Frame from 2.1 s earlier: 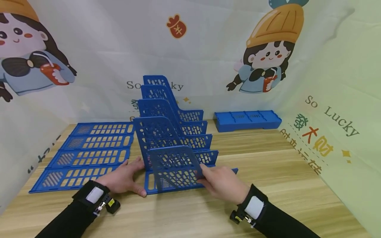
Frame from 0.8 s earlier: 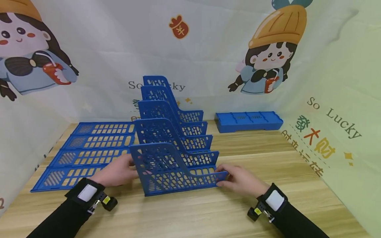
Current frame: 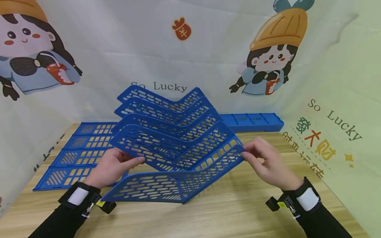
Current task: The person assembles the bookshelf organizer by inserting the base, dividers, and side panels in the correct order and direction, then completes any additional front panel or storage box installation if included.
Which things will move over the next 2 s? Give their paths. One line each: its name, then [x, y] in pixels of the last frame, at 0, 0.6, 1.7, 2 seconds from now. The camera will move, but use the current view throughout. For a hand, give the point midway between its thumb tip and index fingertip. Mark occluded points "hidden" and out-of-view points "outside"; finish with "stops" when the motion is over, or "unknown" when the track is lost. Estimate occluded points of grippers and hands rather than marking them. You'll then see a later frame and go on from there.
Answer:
blue file rack divider assembly: [176, 147] [211, 151] [219, 157] [219, 157]
left hand: [142, 156] [153, 173] [118, 158] unknown
right hand: [233, 152] [246, 153] [242, 138] unknown

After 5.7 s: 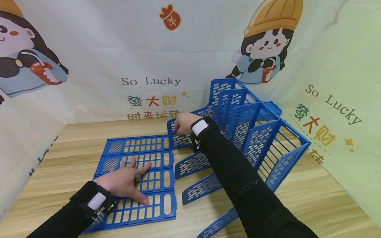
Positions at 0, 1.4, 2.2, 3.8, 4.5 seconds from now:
blue file rack divider assembly: [242, 144] [236, 139] [235, 140] [233, 139] hidden
right hand: [173, 132] [174, 146] [172, 136] [175, 153] unknown

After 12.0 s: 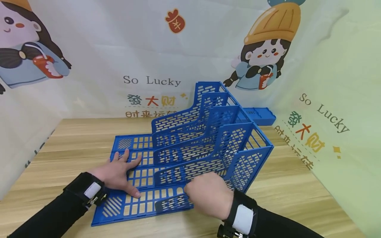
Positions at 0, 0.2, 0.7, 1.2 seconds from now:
right hand: [189, 194] [184, 195] [241, 141] [230, 181]

